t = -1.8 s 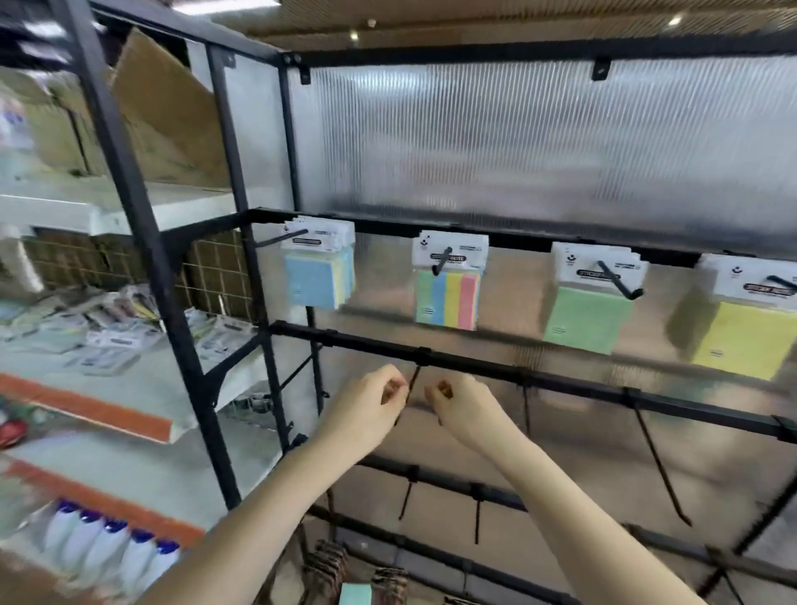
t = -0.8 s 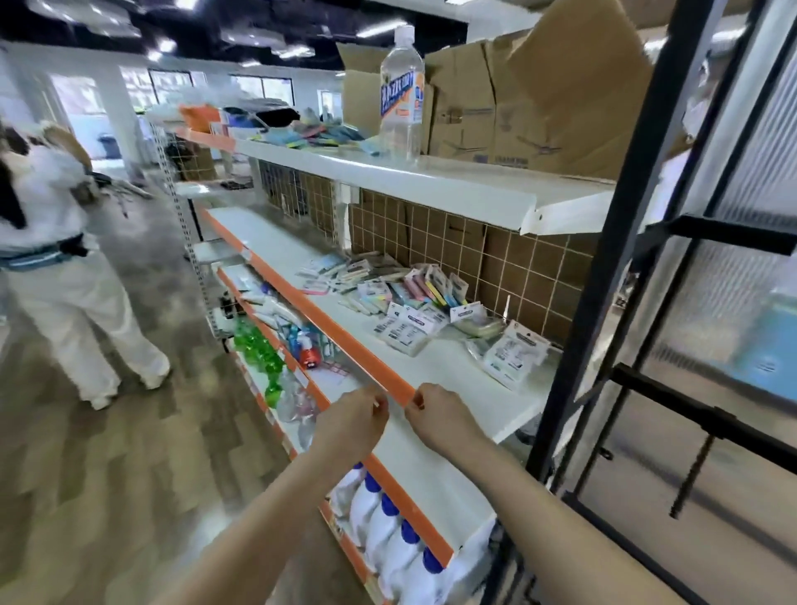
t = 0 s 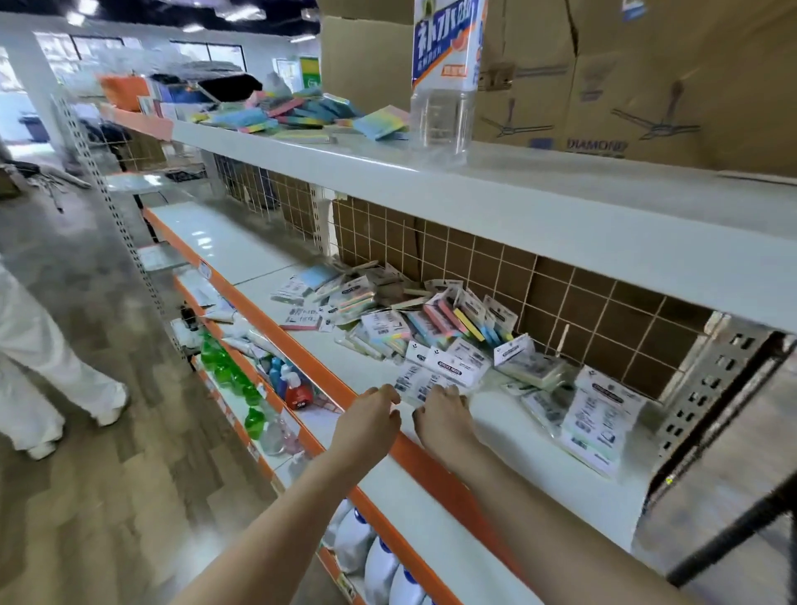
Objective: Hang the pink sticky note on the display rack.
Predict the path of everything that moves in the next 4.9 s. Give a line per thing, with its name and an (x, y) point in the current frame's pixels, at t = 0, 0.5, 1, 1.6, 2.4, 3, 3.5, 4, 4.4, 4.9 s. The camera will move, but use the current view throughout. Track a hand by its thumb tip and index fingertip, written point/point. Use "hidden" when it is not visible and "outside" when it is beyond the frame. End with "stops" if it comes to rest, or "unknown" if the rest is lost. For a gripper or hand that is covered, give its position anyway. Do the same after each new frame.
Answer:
pink sticky note pack: (420, 372) (426, 365) (428, 368) (425, 367) (409, 359) (438, 366) (468, 429) outside hidden hidden
pink sticky note pack: (448, 378) (460, 377) (465, 383) (475, 389) (492, 366) (493, 413) (527, 465) outside hidden hidden
left hand: (390, 405)/(394, 391) (399, 392)/(418, 374) (398, 387)/(419, 373) (403, 369)/(408, 371) (386, 349)/(385, 346) (414, 380)/(419, 352) (486, 385)/(480, 392) outside unknown
right hand: (423, 406)/(432, 397) (418, 391)/(437, 372) (417, 388)/(444, 378) (443, 391)/(463, 388) (466, 386)/(477, 362) (482, 389)/(486, 386) (516, 419)/(531, 418) outside unknown

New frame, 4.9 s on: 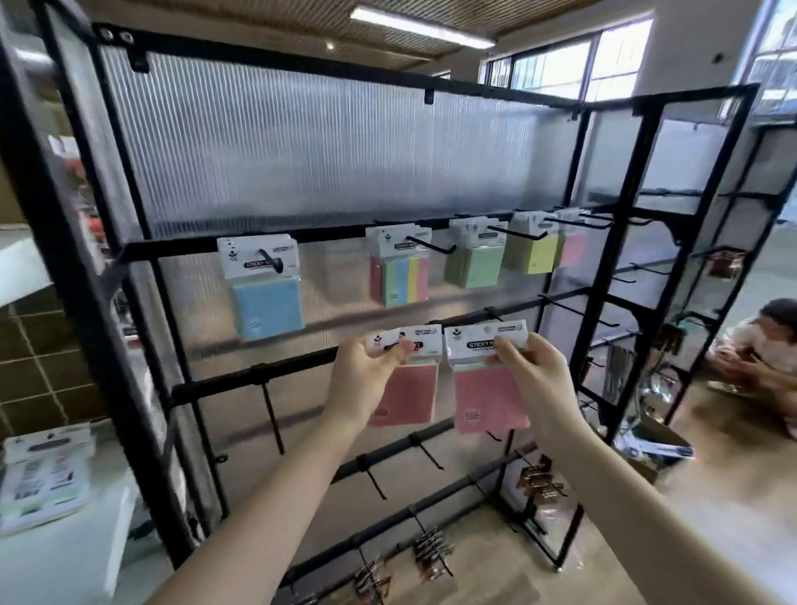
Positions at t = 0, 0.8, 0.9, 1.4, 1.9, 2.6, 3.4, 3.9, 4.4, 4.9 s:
pink sticky note pack: (405, 378) (558, 301) (582, 294) (676, 263) (691, 227) (688, 219) (708, 201) stops
pink sticky note pack: (489, 380) (582, 319) (597, 314) (658, 302) (678, 262) (658, 255) (606, 262) (645, 250) (665, 247) (630, 246)
left hand: (415, 338)/(399, 361) (545, 285)/(526, 300) (559, 278)/(539, 298) (639, 251)/(639, 257) (657, 218)/(648, 229) (637, 222)/(640, 221) (578, 222)/(584, 226) (653, 225)/(636, 241) (660, 218)/(650, 228) (613, 229)/(616, 220)
right hand: (497, 333)/(496, 345) (585, 285)/(585, 296) (598, 279)/(596, 292) (640, 262)/(640, 262) (671, 223)/(669, 234) (650, 223)/(643, 235) (594, 225)/(604, 237) (633, 219)/(631, 236) (652, 217)/(654, 225) (624, 228)/(624, 220)

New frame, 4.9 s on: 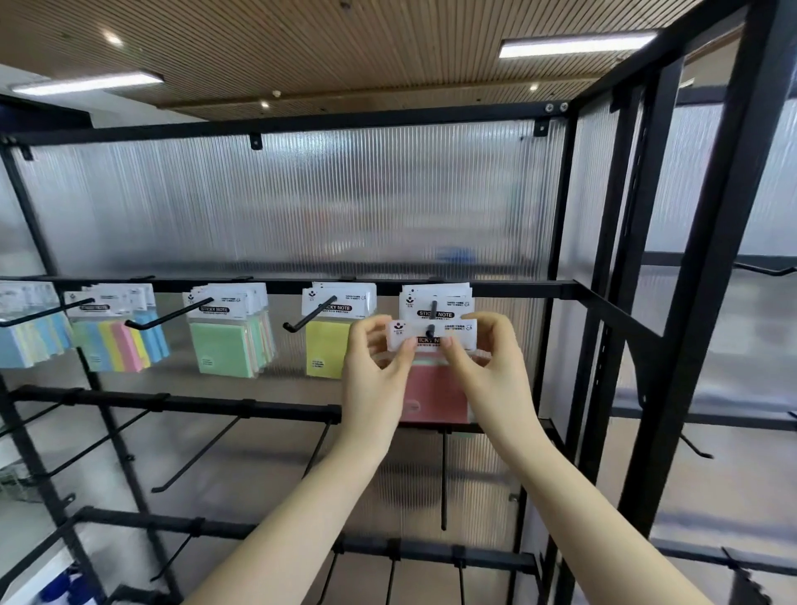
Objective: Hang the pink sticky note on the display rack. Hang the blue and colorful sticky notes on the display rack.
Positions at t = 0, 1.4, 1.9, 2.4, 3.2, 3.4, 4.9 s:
pink sticky note pack: (435, 377) (438, 347) stops
left hand: (412, 335)/(397, 319) (301, 433)/(313, 433) outside/(13, 508) outside outside outside outside
right hand: (443, 337)/(457, 322) (328, 436)/(324, 440) (40, 476)/(48, 481) outside outside outside outside

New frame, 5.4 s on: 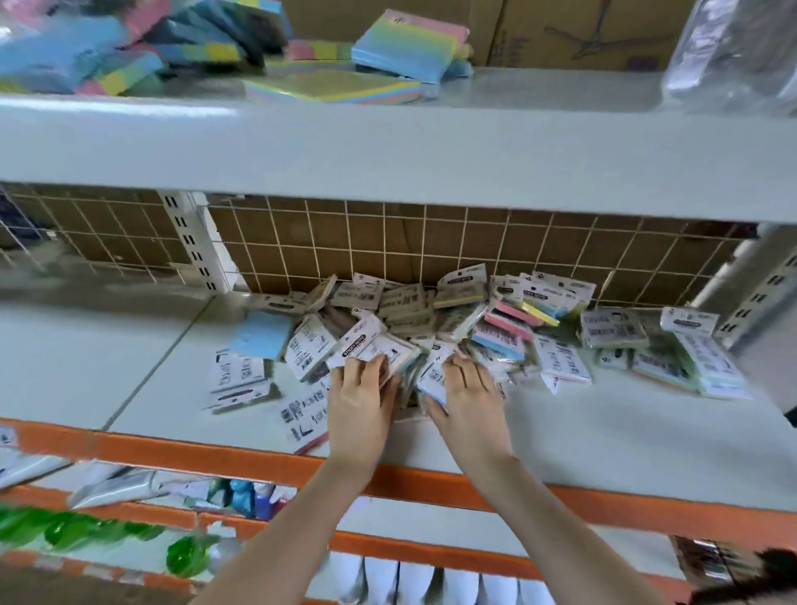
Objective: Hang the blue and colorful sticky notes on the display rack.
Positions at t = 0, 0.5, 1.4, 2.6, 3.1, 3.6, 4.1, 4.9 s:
blue sticky note pack: (367, 349) (354, 356) (636, 416) outside outside outside outside outside
multicolor striped sticky note pack: (445, 373) (500, 380) (716, 410) outside outside outside outside outside
left hand: (385, 387)/(377, 364) (330, 354)/(342, 368) (636, 460)/(623, 423) outside outside outside outside outside
right hand: (425, 393)/(446, 363) (520, 372)/(520, 408) (755, 399)/(729, 395) outside outside outside outside outside

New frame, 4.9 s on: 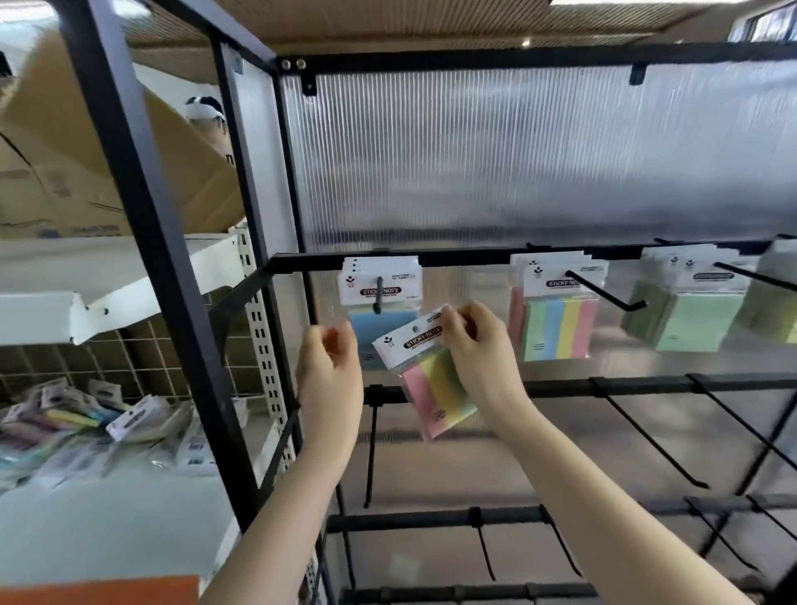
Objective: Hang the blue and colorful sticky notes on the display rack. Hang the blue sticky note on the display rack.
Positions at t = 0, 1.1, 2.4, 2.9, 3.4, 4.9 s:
multicolor striped sticky note pack: (430, 374) (642, 364) (567, 320) stops
left hand: (350, 321)/(348, 336) (616, 288)/(609, 330) (517, 395)/(517, 377) (427, 439)/(438, 431) (137, 566)/(161, 548) outside
right hand: (445, 306)/(453, 336) (658, 289)/(664, 298) (562, 387)/(561, 391) (464, 421)/(458, 425) (200, 552)/(194, 550) outside

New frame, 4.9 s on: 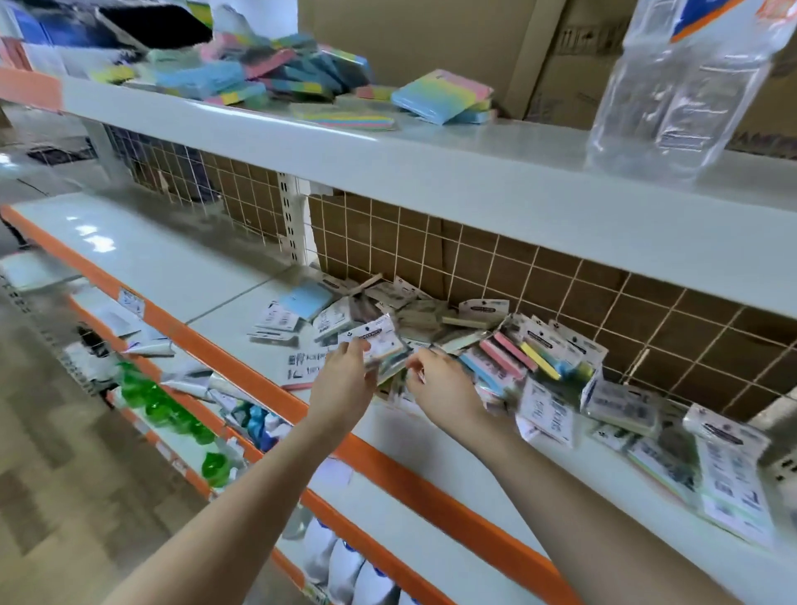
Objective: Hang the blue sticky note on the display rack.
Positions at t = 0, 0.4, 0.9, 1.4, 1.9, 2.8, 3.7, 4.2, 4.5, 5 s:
blue sticky note pack: (375, 341) (362, 334) (355, 327) (338, 325) (335, 317) outside hidden hidden hidden hidden
blue sticky note pack: hidden hidden (387, 360) (369, 367) (421, 345) outside hidden hidden hidden hidden
left hand: (373, 362)/(364, 340) (366, 362)/(369, 346) (335, 340)/(341, 340) (323, 340)/(317, 316) (332, 333)/(321, 320) outside unknown
right hand: (413, 367)/(410, 362) (389, 357)/(400, 349) (358, 408)/(370, 375) (365, 391)/(370, 369) (422, 372)/(422, 372) outside unknown

